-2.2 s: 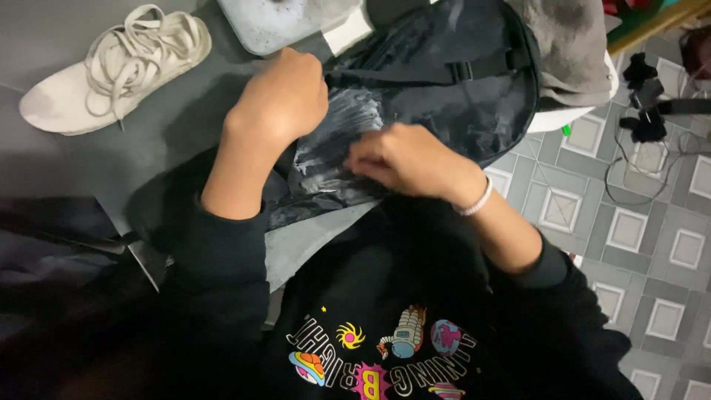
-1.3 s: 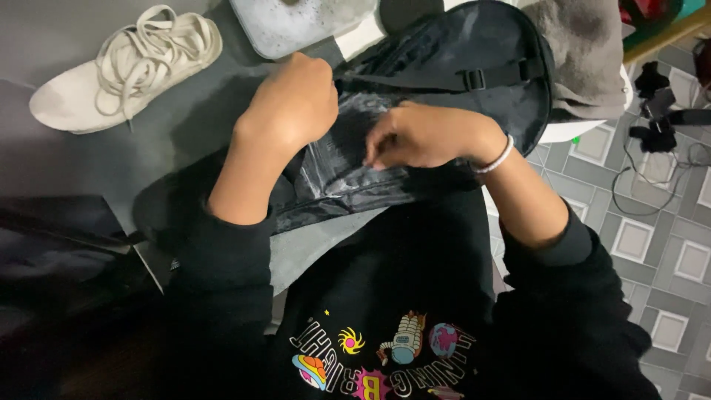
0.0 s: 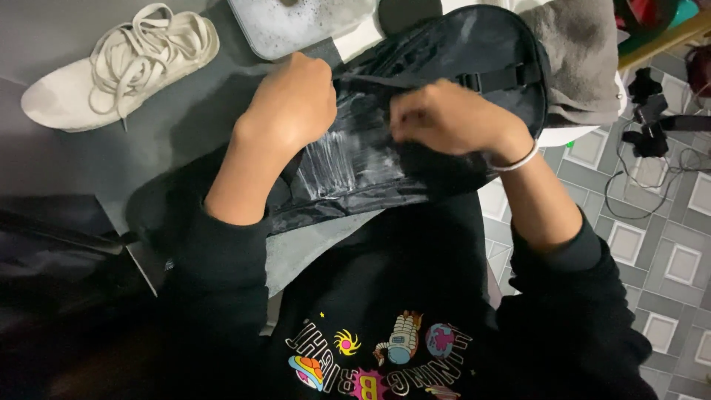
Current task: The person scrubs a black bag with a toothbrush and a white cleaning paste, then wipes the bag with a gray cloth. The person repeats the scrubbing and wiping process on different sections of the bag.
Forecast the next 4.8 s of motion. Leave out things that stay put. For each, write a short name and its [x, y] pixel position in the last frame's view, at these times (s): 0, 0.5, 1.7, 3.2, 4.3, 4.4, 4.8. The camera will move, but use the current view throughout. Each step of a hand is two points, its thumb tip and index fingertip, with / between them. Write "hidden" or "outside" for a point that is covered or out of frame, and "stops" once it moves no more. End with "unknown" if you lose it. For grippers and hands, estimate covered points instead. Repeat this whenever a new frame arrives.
clear toothbrush: [384, 136] [400, 149] [419, 134] [361, 154] [361, 105] [366, 133] [374, 130]
left hand: [308, 94]/[306, 107] [312, 92]/[305, 108] [334, 87]/[309, 114] stops
right hand: [398, 131]/[398, 139] [415, 147]/[407, 149] [441, 134]/[434, 132] [380, 153]/[377, 154] [389, 96]/[374, 100] [387, 122]/[377, 130] [399, 118]/[389, 125]

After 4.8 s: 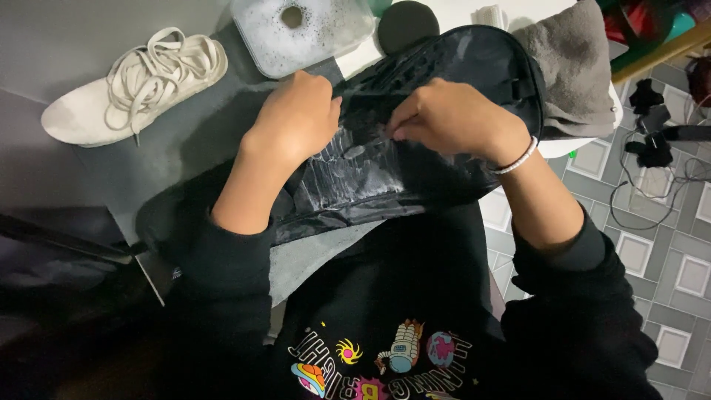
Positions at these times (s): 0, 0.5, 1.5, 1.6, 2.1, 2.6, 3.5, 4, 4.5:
clear toothbrush: [375, 142] [399, 116] [410, 112] [405, 124] [389, 147] [384, 160] [343, 199] [406, 181] [384, 193]
right hand: [400, 131]/[390, 138] [410, 110]/[405, 115] [432, 108]/[426, 114] [422, 135]/[415, 124] [393, 159]/[396, 165] [389, 181]/[384, 175] [359, 223]/[348, 196] [414, 195]/[411, 186] [394, 217]/[388, 203]

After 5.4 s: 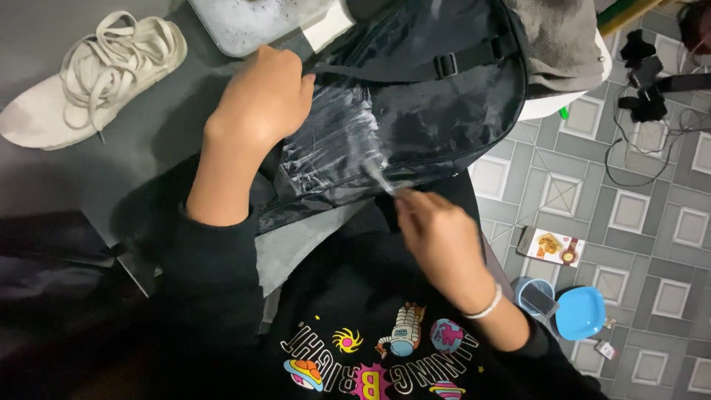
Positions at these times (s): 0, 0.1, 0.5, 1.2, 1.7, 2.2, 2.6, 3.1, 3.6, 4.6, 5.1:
clear toothbrush: [384, 183] [349, 193] [316, 125] [327, 162] [322, 147] [306, 120] [343, 171] [330, 137] [336, 108] [356, 127] [362, 93]
left hand: [311, 76]/[280, 103] [310, 75]/[280, 102] [301, 78]/[270, 98] [301, 78]/[272, 106] [295, 75]/[275, 108] [298, 76]/[272, 109] stops
right hand: [401, 209]/[398, 194] [369, 216]/[370, 217] [331, 124]/[320, 121] [344, 159]/[332, 161] [343, 144]/[337, 146] [330, 115]/[315, 117] [359, 165]/[355, 169] [352, 134]/[347, 138] [361, 104]/[347, 105] [376, 128]/[369, 129] [379, 96]/[375, 95]

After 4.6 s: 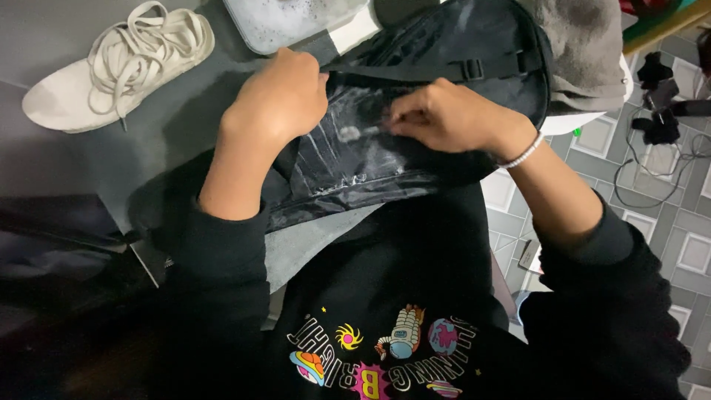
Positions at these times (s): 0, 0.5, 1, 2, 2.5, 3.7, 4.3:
clear toothbrush: [375, 130] [384, 96] [405, 160] [412, 89] [421, 143] [422, 183] [348, 196]
left hand: [322, 78]/[297, 109] [324, 77]/[299, 111] [323, 77]/[297, 109] [324, 79]/[301, 110] [322, 77]/[300, 108] [325, 76]/[301, 105] [327, 74]/[309, 99]
right hand: [395, 133]/[388, 133] [402, 101]/[397, 99] [424, 161]/[412, 160] [430, 97]/[419, 92] [441, 150]/[433, 148] [439, 194]/[445, 198] [363, 202]/[364, 205]

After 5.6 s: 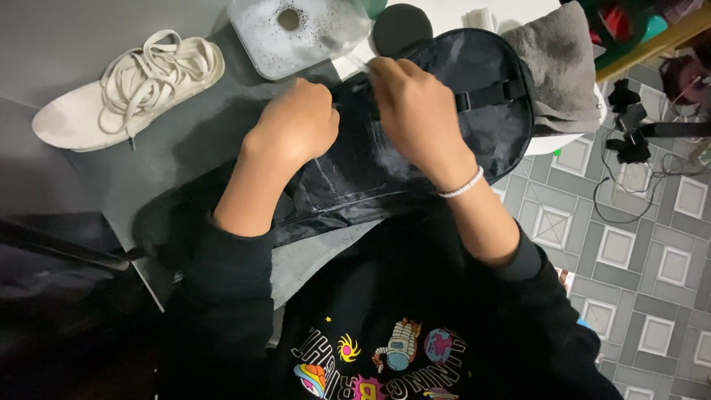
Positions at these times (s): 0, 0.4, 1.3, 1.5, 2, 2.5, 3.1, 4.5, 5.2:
clear toothbrush: [364, 64] [367, 46] [372, 10] [373, 2] [388, 17] [399, 19] stops
gray cloth: [558, 71] [558, 71] [558, 71] [558, 71] [558, 71] [558, 71] [601, 75] [366, 166] [431, 150]
long black bag: [375, 149] [376, 153] [380, 148] [379, 148] [377, 147] [367, 152] [373, 144] [379, 146] [374, 116]
left hand: [329, 109]/[312, 133] [332, 113]/[313, 130] [332, 96]/[322, 109] [329, 105]/[319, 120] [323, 108]/[315, 124] [310, 105]/[317, 117] [357, 91]/[315, 117] [338, 105]/[318, 119] [330, 74]/[303, 97]
right hand: [372, 78]/[372, 69] [350, 32]/[345, 19] outside/[414, 21] [383, 5]/outside [403, 18]/[392, 12] [471, 5]/outside [604, 56]/[640, 18] [310, 177]/[297, 166] [376, 152]/[373, 140]

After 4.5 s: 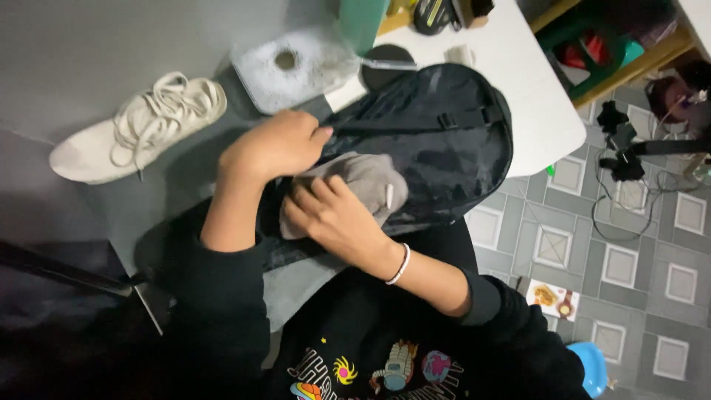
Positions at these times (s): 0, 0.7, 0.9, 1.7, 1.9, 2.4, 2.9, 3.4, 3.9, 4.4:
gray cloth: [355, 191] [420, 176] [362, 197] [446, 173] [426, 173] [347, 181] [341, 176] [340, 179] [420, 169] [442, 170]
long black bag: [367, 172] [361, 145] [362, 152] [346, 187] [341, 182] [345, 175] [341, 173] [340, 172] [333, 180] [338, 182]
left hand: [327, 137]/[310, 150] [319, 110]/[295, 131] [323, 119]/[303, 144] [277, 177]/[265, 174] [272, 194]/[265, 177] [264, 196]/[254, 169] [267, 194]/[255, 168] [267, 197]/[257, 168] [265, 193]/[254, 169] [272, 189]/[261, 169]
right hand: [303, 203]/[290, 193] [364, 178]/[361, 167] [313, 218]/[309, 212] [415, 191]/[396, 170] [384, 172]/[379, 158] [333, 209]/[317, 211] [301, 214]/[292, 214] [289, 203]/[293, 204] [386, 207]/[380, 210] [397, 165]/[391, 150]

